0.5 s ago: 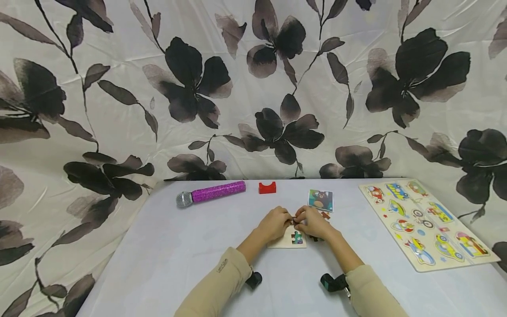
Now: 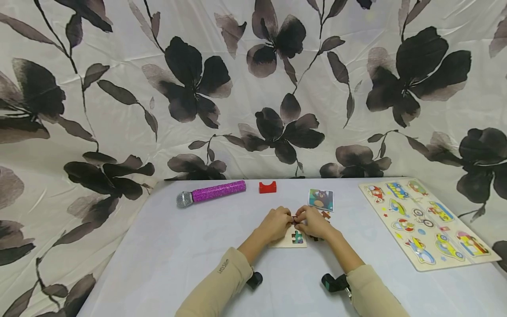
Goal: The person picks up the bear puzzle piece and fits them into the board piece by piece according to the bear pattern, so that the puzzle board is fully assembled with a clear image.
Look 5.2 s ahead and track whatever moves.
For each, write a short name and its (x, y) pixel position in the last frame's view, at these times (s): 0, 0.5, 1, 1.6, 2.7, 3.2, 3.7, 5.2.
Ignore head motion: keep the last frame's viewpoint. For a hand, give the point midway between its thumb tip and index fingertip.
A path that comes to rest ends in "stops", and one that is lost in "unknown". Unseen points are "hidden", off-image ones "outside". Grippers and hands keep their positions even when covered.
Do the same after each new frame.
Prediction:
left hand: (285, 222) (283, 221) (281, 221) (274, 224) (278, 226) (277, 224) (270, 222) (274, 230)
right hand: (287, 223) (287, 222) (286, 221) (283, 220) (283, 220) (308, 208) (329, 224) (334, 252)

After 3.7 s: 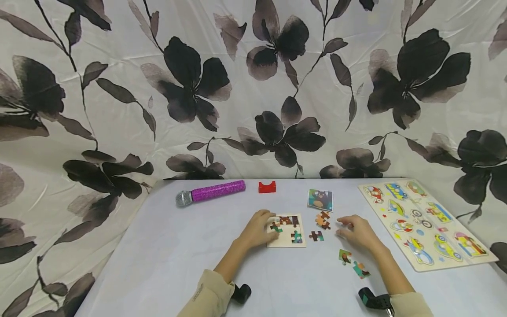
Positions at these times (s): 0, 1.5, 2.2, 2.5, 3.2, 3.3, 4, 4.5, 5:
green corner puzzle piece: (345, 256) (343, 254) (343, 252) (341, 230) (329, 191) (328, 190) (290, 201) (275, 217) (274, 218)
teal, brown and orange puzzle piece: (276, 227) (277, 233) (277, 226) (253, 221) (242, 229) stops
left hand: (269, 223) (273, 231) (274, 228) (252, 222) (267, 226) (268, 227) (267, 227) (266, 225) (268, 229)
right hand: (328, 226) (333, 255) (331, 253) (331, 228) (321, 189) (318, 187) (283, 198) (266, 213) (267, 214)

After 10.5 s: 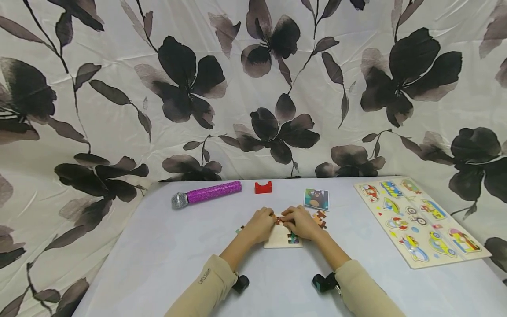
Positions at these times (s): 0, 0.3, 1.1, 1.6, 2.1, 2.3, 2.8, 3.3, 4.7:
right hand: (275, 221) (275, 221) (275, 221) (275, 221) (276, 221) (275, 222) (276, 222) (275, 221) (316, 212)

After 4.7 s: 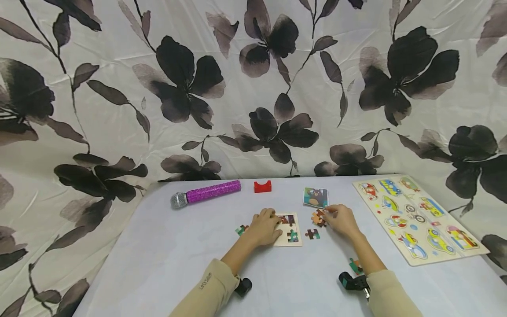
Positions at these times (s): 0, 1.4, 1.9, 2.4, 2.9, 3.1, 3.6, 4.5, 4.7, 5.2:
teal, brown and orange puzzle piece: (241, 230) (242, 228) (252, 218) (276, 221) (276, 225) (276, 226) (272, 226) (271, 214) (268, 206) (270, 198)
left hand: (275, 224) (236, 228) (249, 218) (266, 217) (264, 221) (265, 224) (270, 226) (261, 209) (259, 203) (261, 196)
right hand: (315, 211) (312, 220) (305, 211) (275, 212) (273, 220) (272, 221) (270, 221) (276, 227) (276, 224) (280, 229)

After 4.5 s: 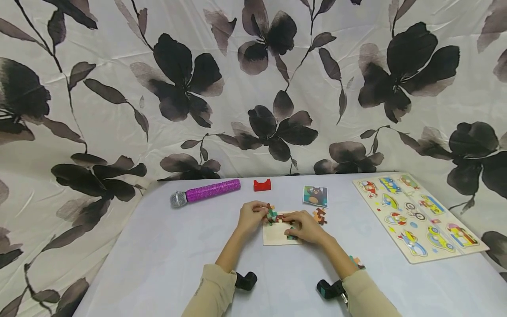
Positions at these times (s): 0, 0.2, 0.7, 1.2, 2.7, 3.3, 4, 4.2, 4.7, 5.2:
teal, brown and orange puzzle piece: (270, 212) (267, 205) (269, 197) (269, 202) (274, 222) stops
left hand: (260, 207) (259, 201) (260, 195) (262, 199) (266, 220) (268, 225) stops

